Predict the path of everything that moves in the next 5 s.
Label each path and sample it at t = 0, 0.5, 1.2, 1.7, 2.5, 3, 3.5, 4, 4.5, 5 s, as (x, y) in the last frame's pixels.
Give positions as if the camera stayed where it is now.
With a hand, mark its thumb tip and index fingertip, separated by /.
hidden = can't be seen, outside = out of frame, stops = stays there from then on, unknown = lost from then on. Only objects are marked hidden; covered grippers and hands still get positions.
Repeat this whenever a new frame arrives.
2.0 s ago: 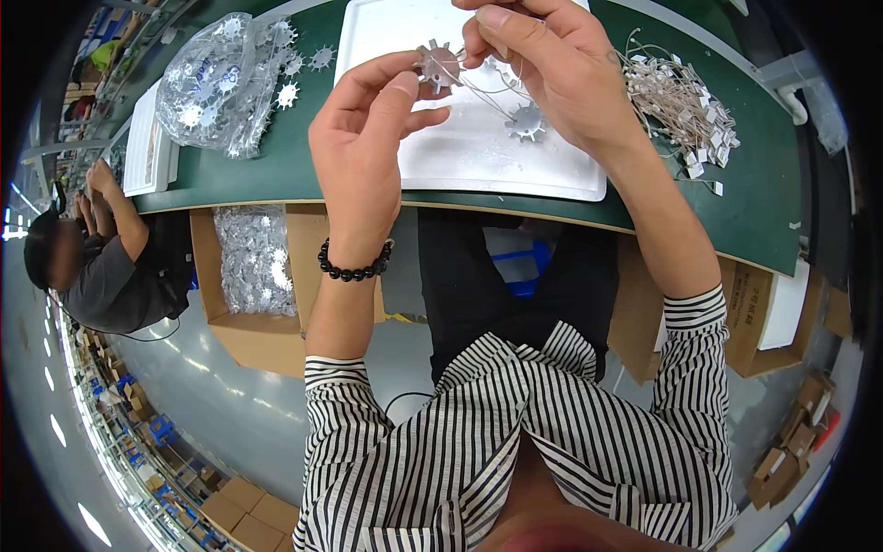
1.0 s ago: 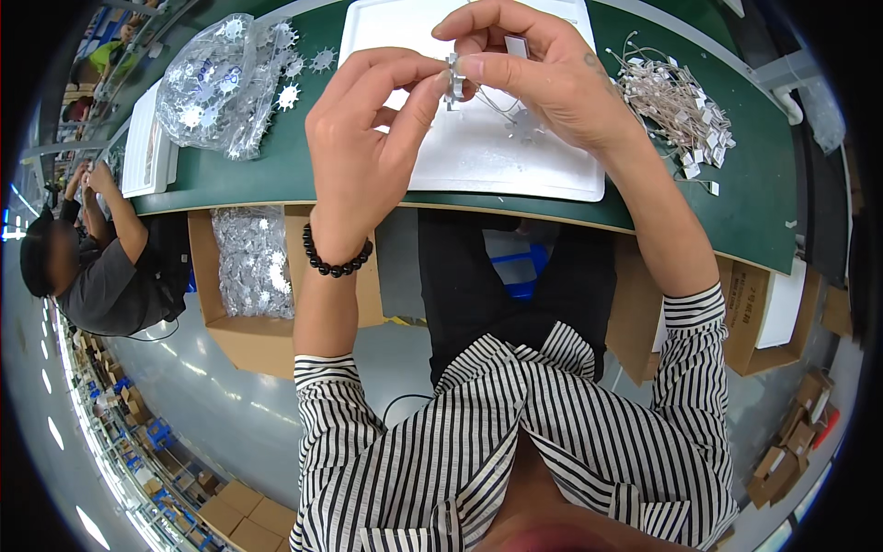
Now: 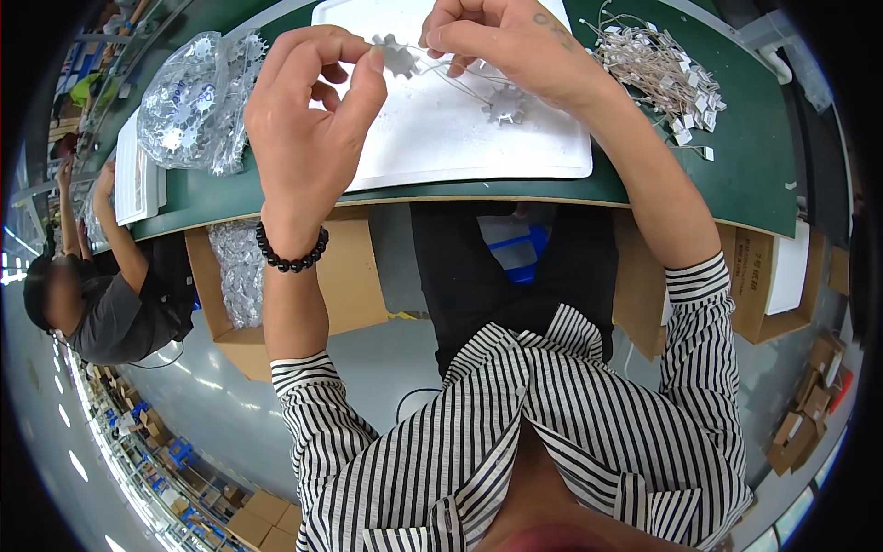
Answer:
silver gear-shaped metal plate: (396, 58) (419, 54) (410, 78) stops
silver gear-shaped metal plate: (264, 106) (264, 106) (264, 106) (264, 106) (275, 101) (257, 111) (254, 97) (289, 75) (291, 95) (313, 107)
thin wire with white tag: (439, 66) (381, 48) (363, 91) stops
thin wire with white tag: hidden hidden hidden hidden hidden hidden (445, 23) (322, 93) (314, 93) (307, 94)
left hand: (380, 64)/(368, 65) (358, 59)/(355, 55) (272, 102)/(271, 94) (272, 137)/(266, 135) (277, 112)/(269, 116) (253, 121)/(261, 118) (222, 120)/(250, 98) (237, 89)/(288, 71) (251, 85)/(296, 93) (283, 87)/(313, 100)
right hand: (417, 47)/(409, 42) (393, 80)/(379, 58) outside (628, 34)/(622, 35) unknown

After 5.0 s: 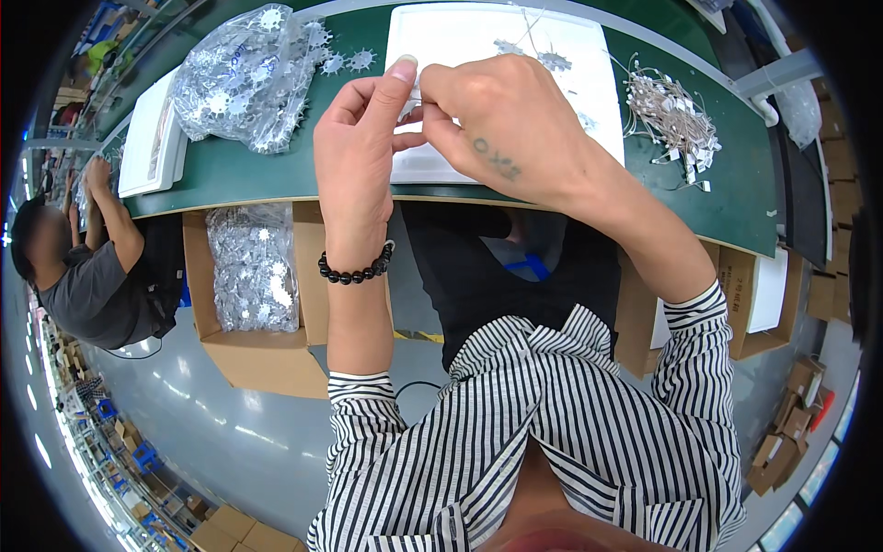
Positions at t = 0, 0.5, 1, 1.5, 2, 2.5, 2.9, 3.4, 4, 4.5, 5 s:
silver gear-shaped metal plate: (413, 94) (402, 90) (404, 59) (400, 51) (370, 51) (391, 37) hidden hidden hidden hidden hidden
silver gear-shaped metal plate: (333, 63) (333, 63) (333, 63) (333, 63) (333, 63) (333, 63) (333, 63) (345, 65) (361, 66) (368, 66) (356, 70)
thin wire with white tag: (420, 79) (411, 78) (434, 56) (430, 61) (415, 66) (410, 44) hidden hidden hidden hidden hidden
thin wire with white tag: hidden hidden hidden hidden hidden hidden hidden hidden hidden (440, 55) (398, 66)
left hand: (399, 67)/(409, 89) (371, 69)/(393, 83) (381, 53)/(395, 68) (334, 50)/(357, 55) (328, 57)/(347, 53) (335, 28)/(355, 16) outside/(453, 18) (403, 11)/(392, 9) (373, 73)/(364, 53) (375, 84)/(367, 71) (376, 82)/(358, 62)
right hand: (442, 107)/(459, 116) (437, 96)/(442, 100) (459, 91)/(442, 70) (467, 94)/(457, 72) (457, 85)/(445, 73) (464, 84)/(449, 67) (476, 48)/(459, 36) (523, 41)/(506, 35) outside/(540, 12) (468, 41)/(471, 68) (417, 73)/(423, 80)

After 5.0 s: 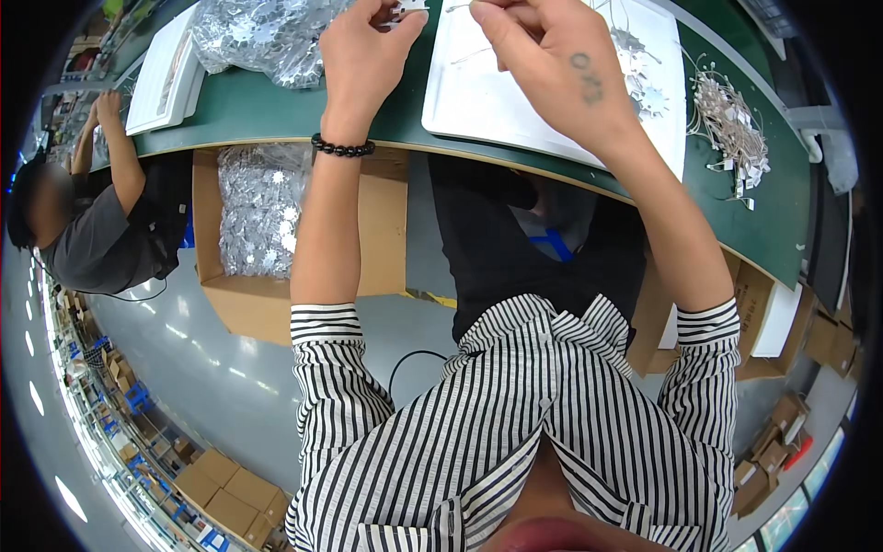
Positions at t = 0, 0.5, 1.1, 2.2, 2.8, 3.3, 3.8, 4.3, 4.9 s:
silver gear-shaped metal plate: (407, 8) (426, 26) (435, 67) (566, 92) (599, 88) hidden hidden hidden (567, 81)
silver gear-shaped metal plate: (397, 22) (397, 22) (397, 22) (397, 22) (397, 22) (411, 27) (384, 17) outside (398, 2)
thin wire with white tag: (462, 7) (436, 30) hidden hidden (560, 81) hidden hidden hidden hidden
left hand: (427, 25)/(408, 2) (441, 46)/(431, 19) (454, 84)/(458, 60) (546, 98)/(541, 111) (468, 76)/(449, 87) (419, 39)/(392, 30) (402, 27)/(372, 14) outside (409, 11)/(385, 9)
right hand: (484, 19)/(489, 27) (449, 35)/(453, 33) (489, 65)/(464, 53) (539, 117)/(533, 70) (555, 90)/(559, 53) (562, 104)/(571, 78) (572, 145)/(594, 111) (640, 209)/(648, 199) (463, 188)/(469, 164)

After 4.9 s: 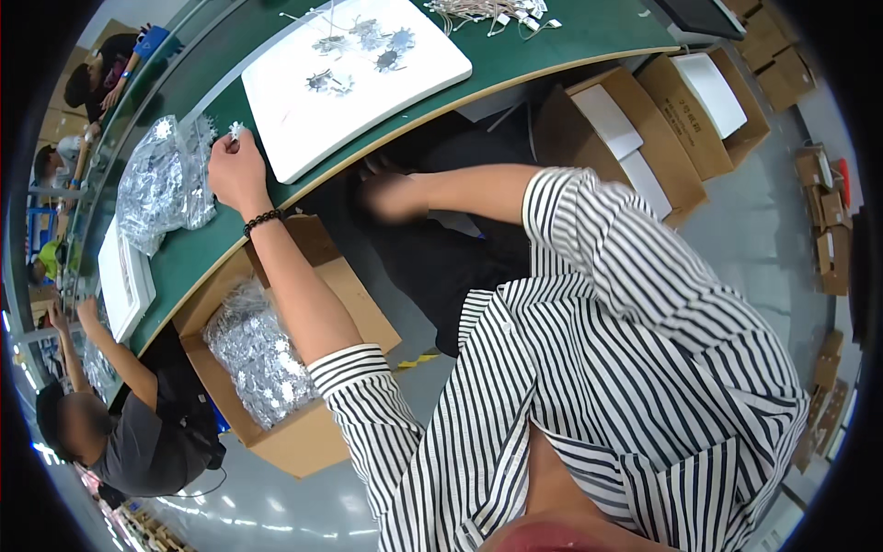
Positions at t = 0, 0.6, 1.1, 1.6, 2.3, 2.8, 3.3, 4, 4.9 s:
silver gear-shaped metal plate: (236, 134) (230, 153) (212, 169) (311, 79) (316, 88) (325, 70) (417, 60) (421, 52) (422, 50)
thin wire with white tag: hidden hidden hidden (320, 76) (343, 83) (354, 69) (428, 65) hidden (434, 44)
left hand: (243, 134)/(232, 144) (239, 147)/(226, 160) (212, 171)/(214, 169) (310, 89)/(296, 84) (327, 106)/(305, 79) (325, 101)/(316, 63) (231, 136)/(223, 126) (239, 134)/(232, 123) (224, 116)/(213, 112)
right hand: (376, 227)/(371, 208) (558, 162)/(570, 163) (532, 32)/(524, 20) (331, 75)/(332, 78) (340, 83)/(343, 84) (380, 75)/(367, 64) (417, 76)/(400, 52) (424, 63)/(409, 40) outside

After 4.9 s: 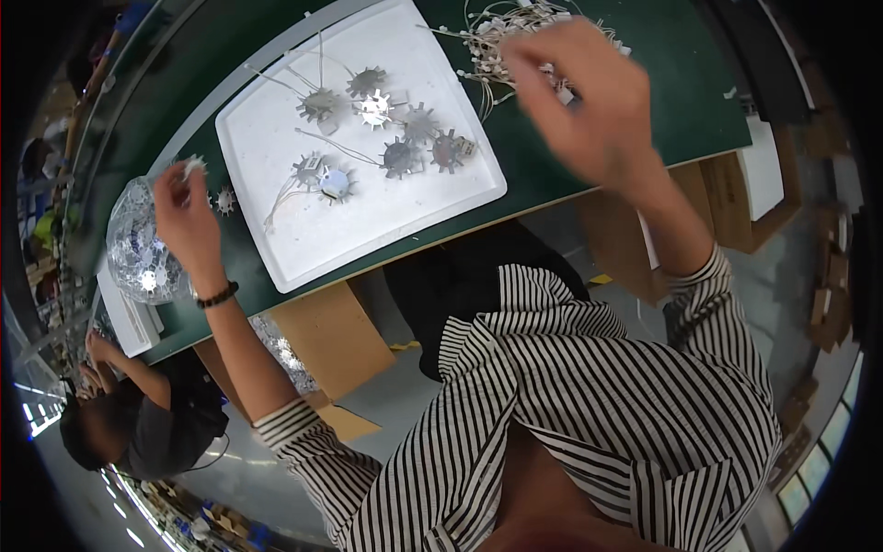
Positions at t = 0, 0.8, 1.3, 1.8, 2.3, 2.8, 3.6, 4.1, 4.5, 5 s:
silver gear-shaped metal plate: (192, 171) (286, 173) (294, 167) (327, 165) (369, 161) (374, 105) (377, 148) stops
silver gear-shaped metal plate: (225, 201) (225, 201) (225, 201) (225, 201) (225, 201) (208, 220) (185, 250) (237, 237) (321, 176) (326, 192)
thin wire with white tag: hidden hidden (295, 188) (318, 174) (353, 180) hidden hidden hidden hidden hidden
thin wire with white tag: hidden hidden hidden hidden hidden hidden hidden (575, 38) (337, 204) (340, 207)
left hand: (201, 172)/(188, 163) (279, 209)/(250, 179) (292, 208)/(262, 182) (310, 217)/(299, 175) (320, 208)/(323, 191) (207, 172)/(202, 166) (193, 255)/(177, 246) (221, 260)/(232, 219) (260, 220)/(310, 180) (260, 229)/(318, 210)
right hand: (523, 67)/(506, 55) (364, 58)/(362, 66) (324, 192)/(337, 187) (343, 179)/(335, 175) (337, 197)/(338, 194) (388, 112)/(360, 82) (583, 25)/(580, 14) (546, 20)/(546, 22) (362, 218)/(336, 213) (371, 215)/(334, 215)

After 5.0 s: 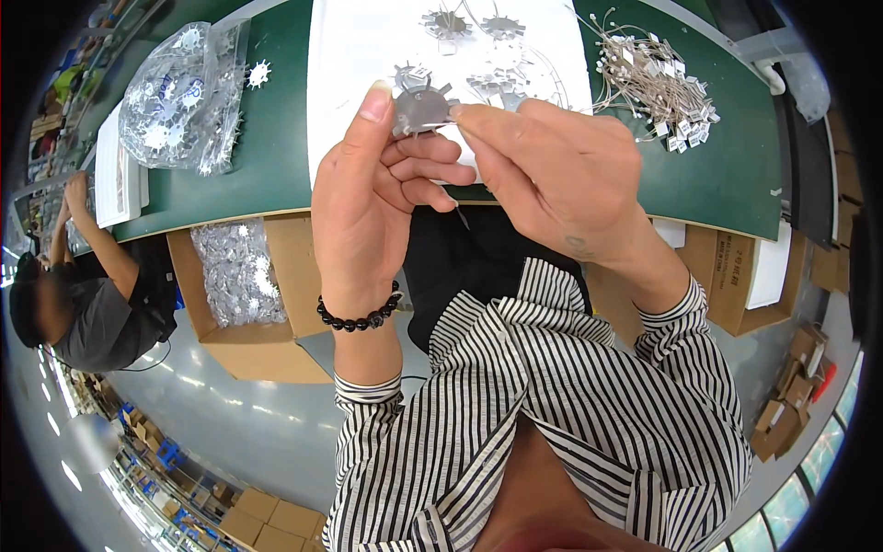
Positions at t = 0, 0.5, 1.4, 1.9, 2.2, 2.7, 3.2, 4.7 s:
silver gear-shaped metal plate: (422, 106) (428, 113) (460, 109) (387, 45) (387, 45) (387, 45) (387, 45) hidden
silver gear-shaped metal plate: (258, 73) (258, 73) (258, 73) (258, 73) (258, 73) (258, 73) (269, 79) (353, 106)
thin wire with white tag: (448, 121) (443, 119) (401, 85) outside outside hidden hidden hidden
left hand: (358, 102)/(425, 114) (374, 104)/(422, 121) (364, 70)/(374, 56) outside (555, 128)/(555, 88) (456, 69)/(428, 23) (285, 79)/(271, 71) (295, 129)/(340, 102)
right hand: (487, 141)/(462, 120) (495, 130)/(467, 109) (481, 105)/(489, 55) (618, 88)/(609, 74) (591, 91)/(570, 82) (586, 57)/(579, 40) (667, 27)/(650, 18) (440, 133)/(418, 122)

